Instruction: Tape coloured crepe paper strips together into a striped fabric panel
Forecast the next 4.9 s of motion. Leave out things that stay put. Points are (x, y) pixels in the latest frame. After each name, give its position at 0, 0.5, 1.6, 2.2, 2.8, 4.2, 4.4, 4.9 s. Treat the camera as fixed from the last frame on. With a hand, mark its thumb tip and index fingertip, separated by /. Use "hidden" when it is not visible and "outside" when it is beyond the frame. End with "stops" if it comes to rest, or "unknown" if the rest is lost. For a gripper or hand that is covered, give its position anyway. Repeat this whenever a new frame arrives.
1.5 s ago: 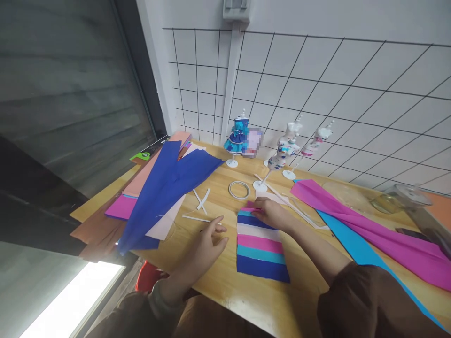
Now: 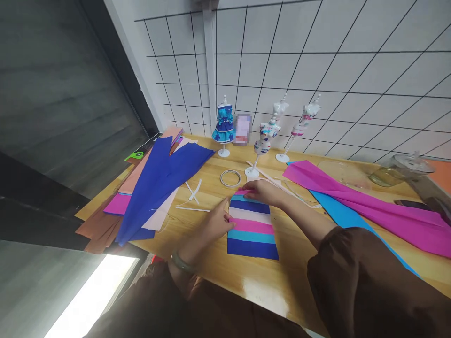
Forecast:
striped crepe paper panel: (252, 225) (251, 226) (247, 217) (246, 215) (248, 215) (249, 219) stops
left hand: (236, 225)/(229, 198) (236, 211)/(233, 191) (232, 216)/(238, 204) (231, 215)/(238, 204) (231, 216)/(237, 205) (225, 224)/(237, 215) (223, 216)/(227, 199) (233, 250)/(237, 234)
right hand: (248, 196)/(243, 192) (251, 202)/(245, 197) (245, 220)/(240, 216) (248, 219)/(241, 212) (244, 239)/(236, 224) (273, 240)/(269, 228) (282, 242)/(277, 231) (285, 270)/(277, 257)

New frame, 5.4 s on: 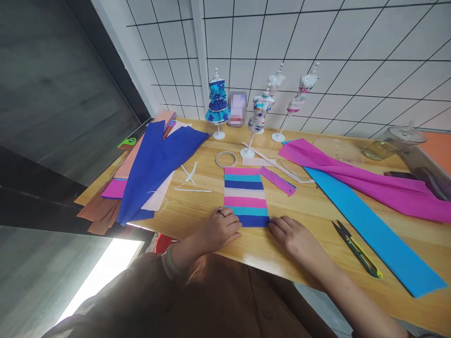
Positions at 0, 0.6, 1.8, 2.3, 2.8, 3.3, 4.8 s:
striped crepe paper panel: (245, 196) (246, 188) (248, 192) (246, 189) (245, 185) (253, 188) (264, 219)
left hand: (241, 236)/(242, 229) (242, 207)/(242, 208) (230, 205)/(238, 196) (229, 206)/(237, 198) (228, 205)/(235, 198) (236, 199)/(236, 199) (269, 244)/(268, 242)
right hand: (275, 232)/(269, 230) (280, 207)/(269, 203) (270, 204)/(259, 202) (271, 195)/(257, 197) (266, 187)/(256, 190) (276, 200)/(274, 201) (286, 246)/(276, 239)

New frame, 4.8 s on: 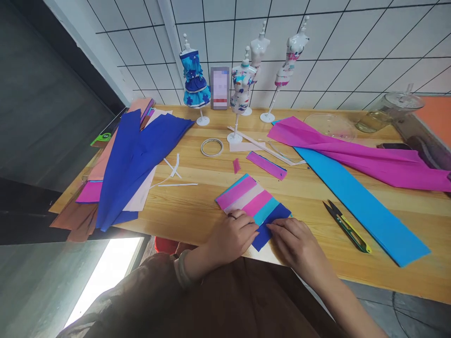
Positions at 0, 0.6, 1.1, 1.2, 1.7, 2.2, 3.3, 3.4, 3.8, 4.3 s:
striped crepe paper panel: (253, 208) (252, 209) (252, 208) (252, 208) (252, 209) (256, 211) (309, 198) (322, 187) (278, 203) (268, 208)
left hand: (258, 235)/(258, 232) (256, 230)/(252, 232) (253, 234)/(257, 233) (252, 234)/(255, 234) (248, 230)/(259, 228) (232, 197)/(230, 196) (283, 204)/(287, 174) (290, 202)/(296, 174) (260, 194)/(271, 180) (237, 191)/(244, 180)
right hand: (275, 235)/(265, 228) (271, 230)/(266, 225) (275, 235)/(265, 224) (275, 235)/(263, 225) (286, 234)/(273, 222) (295, 223)/(285, 211) (331, 162)/(317, 164) (359, 148)/(340, 155) (308, 179)/(287, 181) (296, 190)/(289, 194)

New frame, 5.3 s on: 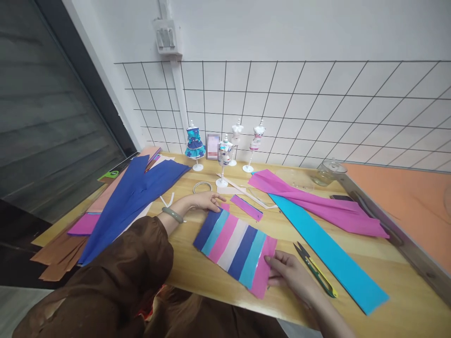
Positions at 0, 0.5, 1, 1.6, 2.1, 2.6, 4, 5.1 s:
striped crepe paper panel: (235, 248) (237, 255) (236, 254) (239, 258) (236, 260) (243, 263) (242, 267) (238, 259)
yellow and black thread snips: (316, 270) (316, 270) (307, 256) (304, 265) (293, 254) (285, 245) (269, 247) (285, 237)
left hand: (221, 213)/(227, 203) (226, 225)/(230, 211) (228, 225)/(232, 209) (243, 235)/(243, 226) (242, 240)/(244, 231) (254, 241)/(251, 241) (256, 245)/(253, 244) (248, 238)/(247, 239)
right hand: (263, 256)/(264, 265) (283, 265)/(281, 279) (313, 270)/(304, 257) (307, 265)/(298, 255) (289, 252)/(282, 251) (283, 249)/(270, 237) (270, 249)/(261, 247) (287, 238)/(278, 236)

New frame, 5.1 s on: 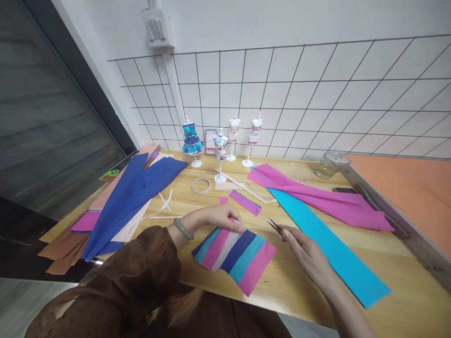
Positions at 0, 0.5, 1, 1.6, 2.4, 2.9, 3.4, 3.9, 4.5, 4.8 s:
striped crepe paper panel: (233, 253) (229, 250) (226, 249) (233, 254) (230, 259) (229, 261) (229, 260) (229, 263) (227, 257) (228, 254)
yellow and black thread snips: (280, 231) (291, 236) (271, 235) (273, 234) (260, 244) (260, 246) (258, 244) (258, 243) (282, 232) (283, 233)
left hand: (243, 233)/(243, 233) (241, 233)/(241, 233) (237, 238)/(243, 222) (248, 243)/(247, 240) (245, 249)/(247, 244) (245, 249)/(247, 246) (249, 249)/(248, 245) (249, 249)/(247, 247) (242, 242)/(242, 239) (246, 240)/(246, 238)
right hand: (282, 232)/(275, 230) (282, 238)/(281, 227) (254, 239)/(256, 240) (274, 234)/(265, 239) (265, 247)/(264, 254) (263, 248)/(262, 254) (261, 247)/(260, 253) (259, 245)/(258, 251) (281, 235)/(282, 233) (270, 238)/(269, 226)

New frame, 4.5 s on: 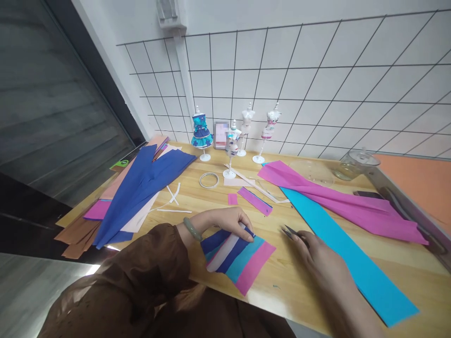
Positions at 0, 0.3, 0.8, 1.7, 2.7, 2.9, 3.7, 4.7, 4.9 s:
striped crepe paper panel: (235, 257) (236, 254) (237, 254) (277, 257) (243, 242) (244, 241) (235, 237) stops
yellow and black thread snips: (294, 235) (295, 237) (298, 240) hidden (307, 244) stops
left hand: (252, 244)/(252, 240) (256, 242)/(256, 240) (257, 242)/(256, 241) (251, 238)/(263, 225) (226, 224)/(233, 211) (224, 223)/(232, 212) (226, 226)/(229, 216) (241, 254)/(243, 255) (241, 252)/(244, 253)
right hand: (294, 239)/(294, 236) (283, 242)/(281, 229) (286, 236)/(286, 221) (311, 243)/(305, 237) (268, 243)/(264, 244) (280, 243)/(275, 242) (237, 268)/(234, 267) (270, 281)/(270, 283) (288, 284)/(287, 273)

